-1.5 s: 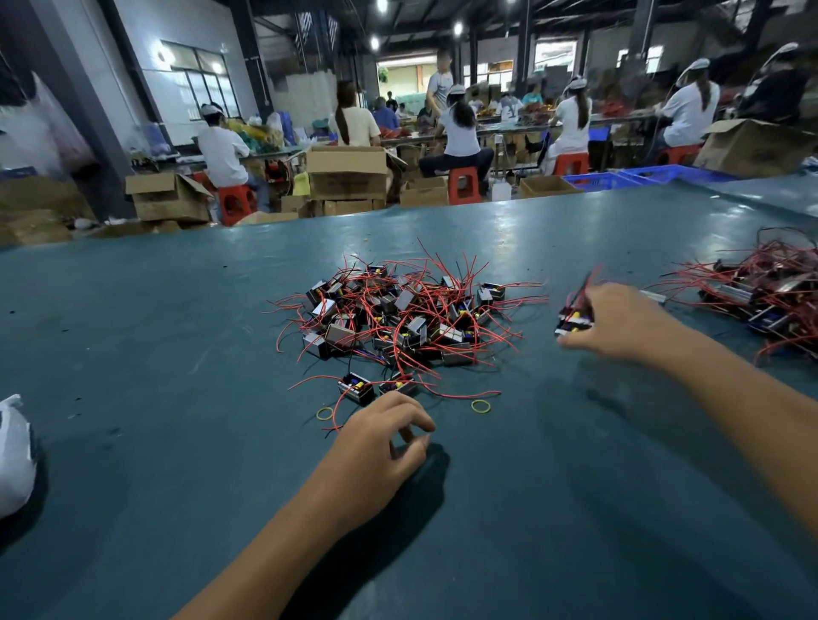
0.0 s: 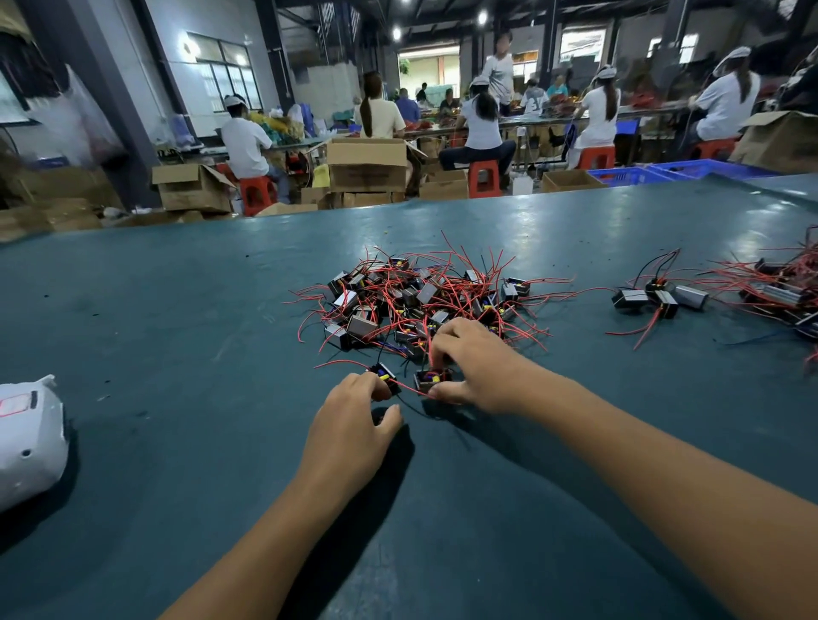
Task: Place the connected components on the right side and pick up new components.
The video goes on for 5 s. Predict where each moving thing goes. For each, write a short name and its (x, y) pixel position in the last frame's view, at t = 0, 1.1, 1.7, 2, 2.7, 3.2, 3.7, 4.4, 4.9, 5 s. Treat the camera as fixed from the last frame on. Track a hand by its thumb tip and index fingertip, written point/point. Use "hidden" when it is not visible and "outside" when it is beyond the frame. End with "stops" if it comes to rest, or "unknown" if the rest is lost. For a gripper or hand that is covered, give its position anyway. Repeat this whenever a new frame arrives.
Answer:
small black component with red wires: (433, 380) (456, 427) (432, 432) (428, 445) (452, 453) (436, 416) (428, 430) (433, 448) (420, 455) (416, 458)
left hand: (397, 400)/(388, 394) (453, 431)/(453, 414) (439, 397)/(427, 403) (447, 403)/(439, 415) (454, 447)/(460, 431) (437, 418)/(447, 418) (422, 425)/(448, 427) (430, 440)/(428, 443) (420, 449)/(420, 442) (432, 432)/(430, 421)
right hand: (426, 392)/(432, 368) (501, 425)/(505, 430) (464, 476)/(496, 493) (452, 478)/(483, 497) (485, 410)/(481, 426) (491, 409)/(508, 431) (500, 408)/(521, 429) (517, 413)/(531, 428) (505, 426)/(520, 438) (495, 432)/(514, 443)

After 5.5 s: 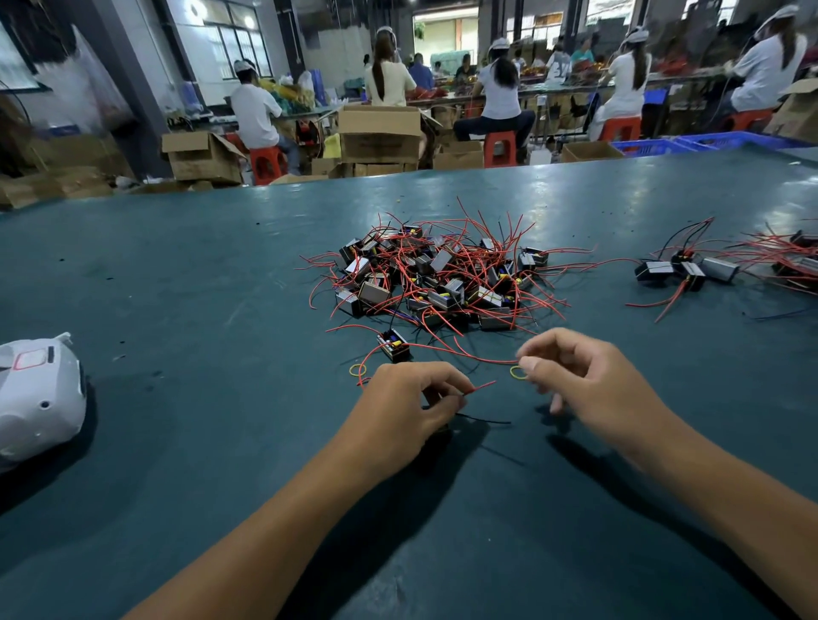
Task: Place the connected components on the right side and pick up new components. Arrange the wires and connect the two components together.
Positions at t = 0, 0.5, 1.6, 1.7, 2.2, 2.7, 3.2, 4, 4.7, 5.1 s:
small black component with red wires: (435, 412) (439, 412) (410, 423) (410, 423) (410, 423) (410, 423) (410, 423) (410, 423) (413, 425) (430, 434)
small black component with red wires: (395, 346) (395, 346) (404, 348) (418, 329) (557, 418) (546, 364) (537, 410) (531, 391) (545, 403) (549, 410)
left hand: (460, 397)/(470, 393) (468, 403)/(474, 406) (381, 341)/(382, 352) (386, 328)/(389, 337) (506, 403)/(508, 408) (493, 385)/(506, 405) (511, 413)/(514, 379) (413, 324)/(417, 321) (429, 404)/(428, 404) (428, 394)/(438, 405)
right hand: (519, 361)/(520, 366) (510, 383)/(520, 396) (520, 369)/(528, 384) (522, 360)/(527, 373) (519, 362)/(492, 361) (541, 351)/(520, 352) (512, 394)/(516, 392) (531, 404)/(521, 379) (545, 408)/(519, 383) (498, 432)/(503, 406)

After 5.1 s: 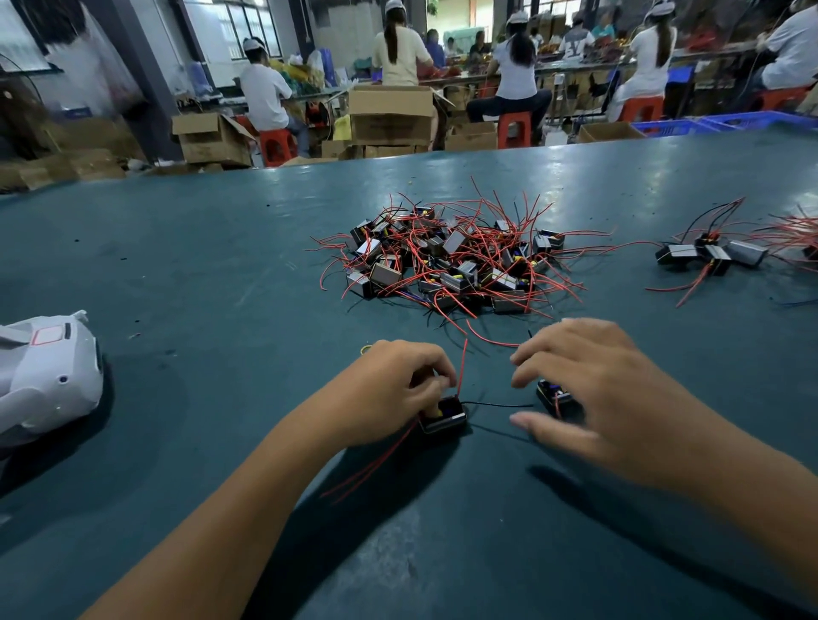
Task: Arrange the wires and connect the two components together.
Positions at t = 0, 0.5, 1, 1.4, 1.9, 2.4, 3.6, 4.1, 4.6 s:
small black component with red wires: (442, 415) (449, 420) (457, 424) (462, 428) (472, 426) (475, 424) (474, 401) (467, 400) hidden
small black component with red wires: (557, 396) (557, 396) (557, 396) (557, 396) (557, 396) (557, 396) (557, 396) (557, 396) (591, 388)
left hand: (440, 376)/(450, 387) (489, 413)/(471, 401) (479, 384)/(457, 408) (482, 384)/(467, 396) (484, 397)/(466, 389) (498, 371)/(470, 392) (511, 389)/(517, 385) (504, 391)/(520, 386) (503, 372)/(503, 373)
right hand: (512, 414)/(517, 389) (493, 402)/(505, 400) (556, 358)/(508, 338) (519, 391)/(505, 385) (537, 387)/(542, 384) (533, 383)/(551, 394) (526, 386)/(539, 396) (569, 377)/(547, 373) (533, 402)/(525, 401)

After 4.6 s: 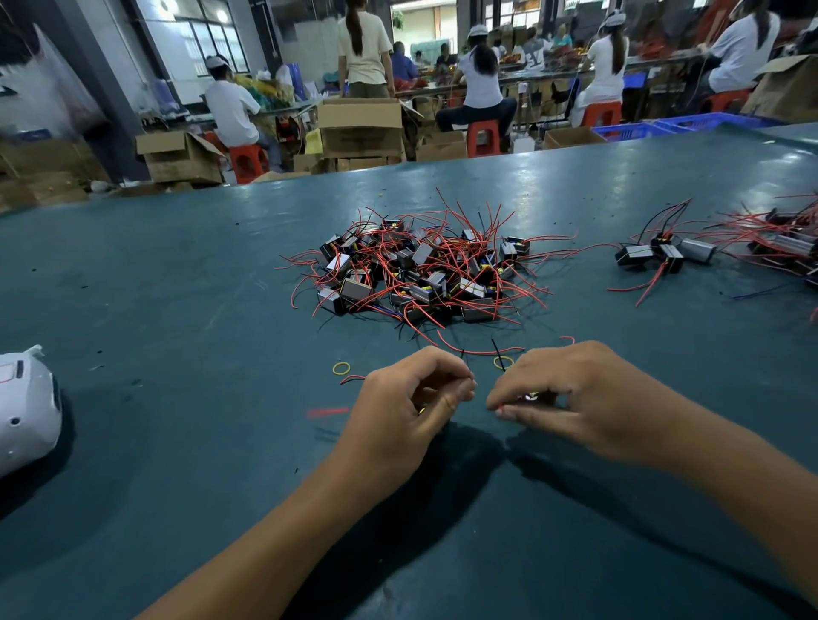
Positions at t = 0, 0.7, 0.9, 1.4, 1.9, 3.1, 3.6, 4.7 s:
left hand: (467, 383)/(467, 383) (468, 388)/(470, 385) (467, 388)/(471, 383) (467, 390)/(467, 382) (458, 383)/(458, 380) (466, 387)/(471, 382) (465, 385)/(470, 381) (463, 365)/(462, 390)
right hand: (496, 410)/(490, 409) (480, 384)/(478, 389) (480, 384)/(478, 381) (480, 382)/(475, 382) (479, 375)/(478, 381) (477, 379)/(477, 378) (472, 379)/(475, 377) (472, 393)/(479, 404)

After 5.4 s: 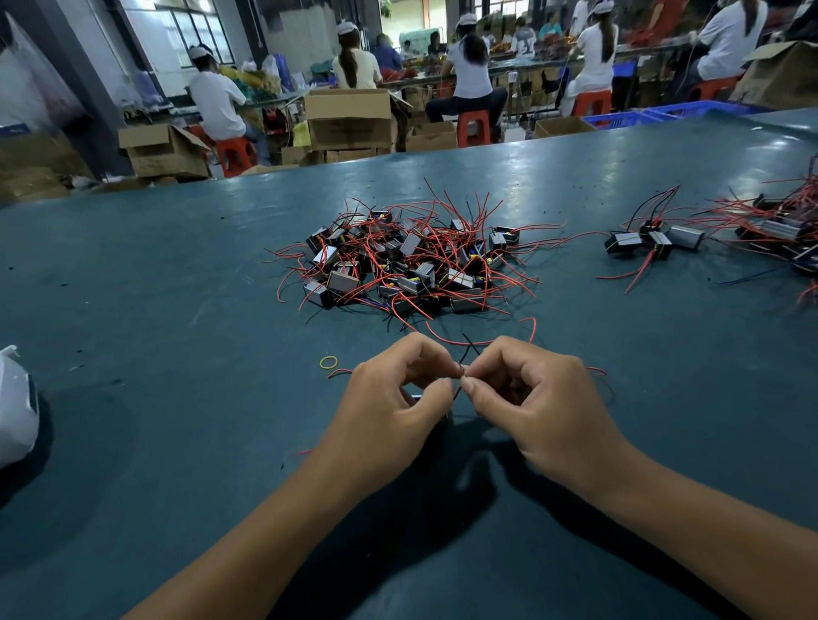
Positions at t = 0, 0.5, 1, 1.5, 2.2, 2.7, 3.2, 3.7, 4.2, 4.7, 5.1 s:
small black component with red wires: (422, 403) (437, 414) (438, 415) (423, 407) (415, 405) (409, 404) (409, 406) (418, 410) hidden hidden hidden
left hand: (453, 378)/(458, 374) (442, 374)/(458, 381) (454, 377)/(464, 378) (445, 378)/(460, 379) (460, 403)/(447, 412) (454, 406)/(449, 400) (448, 406)/(443, 403) (437, 394)/(452, 391) (446, 389)/(444, 413) (456, 403)/(448, 413) (451, 405)/(448, 413)
right hand: (462, 384)/(470, 391) (461, 388)/(469, 397) (464, 390)/(472, 400) (462, 393)/(468, 400) (457, 399)/(467, 408) (459, 399)/(470, 404) (457, 403)/(467, 408) (463, 398)/(469, 405) (462, 398)/(473, 407) (459, 400)/(470, 410) (457, 404)/(470, 412)

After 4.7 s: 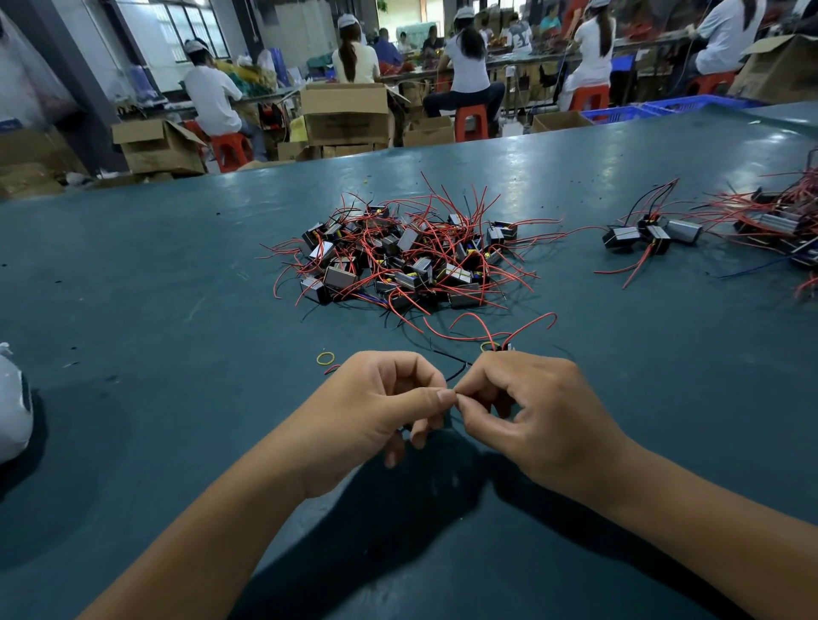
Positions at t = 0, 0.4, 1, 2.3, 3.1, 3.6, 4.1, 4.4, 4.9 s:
small black component with red wires: hidden hidden hidden (416, 403) (431, 432) (430, 425) (420, 419) stops
small black component with red wires: (498, 349) (500, 350) (498, 351) hidden hidden hidden hidden (511, 377) (507, 392)
left hand: (453, 398)/(446, 408) (448, 400)/(446, 409) (443, 399)/(446, 399) (446, 385)/(448, 377) (445, 374)/(443, 375) (442, 392)/(446, 389) (433, 375)/(438, 374) (447, 395)/(458, 377) (442, 392)/(435, 390)
right hand: (457, 396)/(468, 405) (455, 400)/(468, 407) (458, 401)/(466, 405) (461, 394)/(464, 400) (454, 382)/(460, 389) (461, 375)/(464, 378) (464, 383)/(469, 386) (467, 395)/(473, 396) (489, 342)/(486, 339)

